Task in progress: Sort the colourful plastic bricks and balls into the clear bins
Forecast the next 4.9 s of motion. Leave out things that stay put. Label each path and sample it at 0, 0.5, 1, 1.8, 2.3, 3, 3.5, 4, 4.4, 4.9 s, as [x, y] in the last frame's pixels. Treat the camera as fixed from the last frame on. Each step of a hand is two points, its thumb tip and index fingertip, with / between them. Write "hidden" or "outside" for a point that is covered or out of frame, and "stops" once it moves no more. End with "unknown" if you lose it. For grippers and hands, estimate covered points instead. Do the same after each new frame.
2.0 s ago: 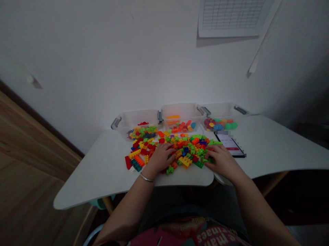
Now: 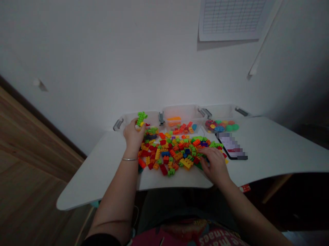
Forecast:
small interlocking toy piece: hidden hidden hidden hidden [173, 154] [137, 126] hidden hidden hidden hidden
left hand: [144, 125]/[139, 120] [144, 125]/[142, 124] [147, 130]/[146, 123] [178, 156]/[179, 152] [176, 153]/[177, 154] [139, 124]/[143, 123] [148, 129]/[148, 130] [157, 138]/[158, 133] [176, 160]/[177, 157] [175, 160]/[175, 157]
right hand: [202, 158]/[198, 153] [201, 159]/[196, 154] [205, 163]/[202, 160] [197, 155]/[195, 151] [184, 161]/[182, 157] [187, 162]/[183, 159] [188, 161]/[184, 156] [186, 161]/[182, 155] [186, 161]/[183, 154] [184, 162]/[182, 156]

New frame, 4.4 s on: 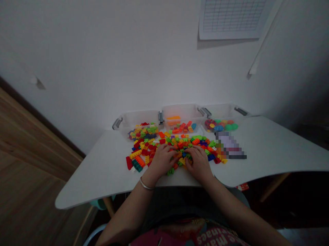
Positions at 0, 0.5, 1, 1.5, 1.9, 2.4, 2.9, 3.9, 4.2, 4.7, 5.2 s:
long yellow brick: hidden hidden hidden [181, 151] [181, 152] [191, 116] [183, 124] hidden hidden hidden hidden
left hand: [177, 157]/[178, 155] [176, 158]/[176, 154] [175, 155]/[175, 154] [175, 153]/[177, 151] [172, 151]/[174, 149] [163, 146]/[165, 143] stops
right hand: [188, 158]/[184, 152] [185, 159]/[183, 154] [185, 158]/[184, 153] [183, 157]/[183, 148] [184, 156]/[183, 151] [193, 120]/[193, 114] [185, 118]/[184, 119] unknown

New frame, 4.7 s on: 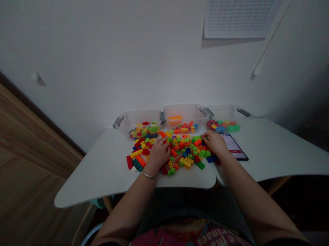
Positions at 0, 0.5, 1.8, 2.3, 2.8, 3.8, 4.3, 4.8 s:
lime green brick: hidden [198, 134] [177, 144] [193, 114] [193, 125] hidden hidden hidden
bright orange brick: [198, 142] [198, 142] [198, 142] [198, 142] [198, 142] [199, 141] [198, 139] [181, 142]
left hand: [169, 147]/[171, 145] [169, 147]/[171, 145] [173, 148]/[173, 142] [169, 147]/[171, 146] [170, 148]/[172, 148] [170, 147]/[172, 148] [170, 147]/[172, 148] [173, 147]/[174, 139]
right hand: [203, 138]/[202, 138] [203, 135]/[202, 135] [181, 142]/[180, 139] [197, 112]/[195, 111] [192, 118]/[192, 121] [197, 142]/[200, 138] [197, 141]/[199, 135] [184, 147]/[181, 136]

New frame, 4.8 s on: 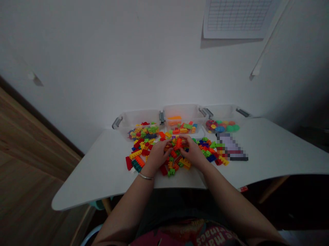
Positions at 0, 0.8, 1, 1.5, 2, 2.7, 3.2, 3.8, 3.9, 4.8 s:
bright orange brick: [178, 143] [172, 147] [176, 140] [192, 117] [191, 124] hidden hidden hidden hidden hidden
small dark green brick: hidden hidden hidden hidden hidden hidden [195, 141] [195, 140] [196, 139] [193, 111]
left hand: [171, 148]/[172, 140] [172, 149]/[170, 143] [168, 146]/[170, 141] [166, 148]/[169, 148] stops
right hand: [181, 148]/[178, 137] [175, 151]/[172, 146] [179, 143]/[178, 137] [195, 117]/[193, 113] [191, 118]/[192, 122] [195, 134]/[193, 132] [196, 143]/[192, 139] [195, 142]/[192, 139] [195, 140]/[193, 136] [191, 113]/[189, 110]

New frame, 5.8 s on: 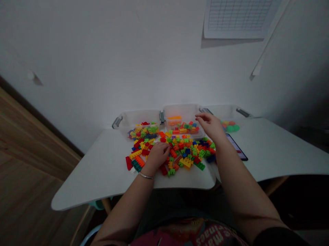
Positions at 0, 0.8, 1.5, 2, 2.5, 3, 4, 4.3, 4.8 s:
purple brick: hidden [210, 142] [212, 121] [192, 114] [187, 124] [191, 125] stops
slim orange brick: hidden hidden hidden hidden hidden hidden [191, 139] [182, 144] [175, 120]
left hand: [169, 148]/[172, 149] [170, 147]/[172, 150] [170, 147]/[173, 149] [170, 147]/[172, 149] [170, 147]/[172, 149] [171, 147]/[173, 149] [171, 146]/[173, 147] [175, 144]/[177, 141] [173, 123]/[177, 120]
right hand: [198, 119]/[195, 118] [205, 143]/[208, 144] [213, 123]/[213, 119] [196, 113]/[189, 110] [186, 118]/[189, 120] [192, 130]/[191, 128] [190, 141]/[190, 137] [184, 146]/[181, 142] [189, 152]/[185, 147]

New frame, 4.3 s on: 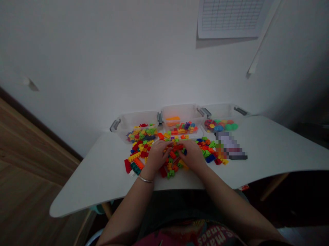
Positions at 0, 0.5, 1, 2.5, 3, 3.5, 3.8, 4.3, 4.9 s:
slim orange brick: [177, 147] [170, 123] [178, 120] hidden hidden hidden hidden hidden hidden
long red brick: [163, 172] [163, 172] [163, 172] hidden hidden [166, 162] [164, 154] [164, 114] hidden
left hand: [171, 148]/[173, 144] [168, 126]/[171, 122] [176, 116]/[179, 117] [166, 130]/[169, 126] [169, 160]/[167, 156] [167, 166]/[167, 162] [168, 157]/[166, 154] [167, 116]/[172, 109] [179, 119]/[179, 122]
right hand: [180, 149]/[176, 145] [185, 155]/[180, 150] [194, 154]/[189, 148] [169, 173]/[162, 174] [174, 170]/[172, 157] [178, 166]/[174, 159] stops

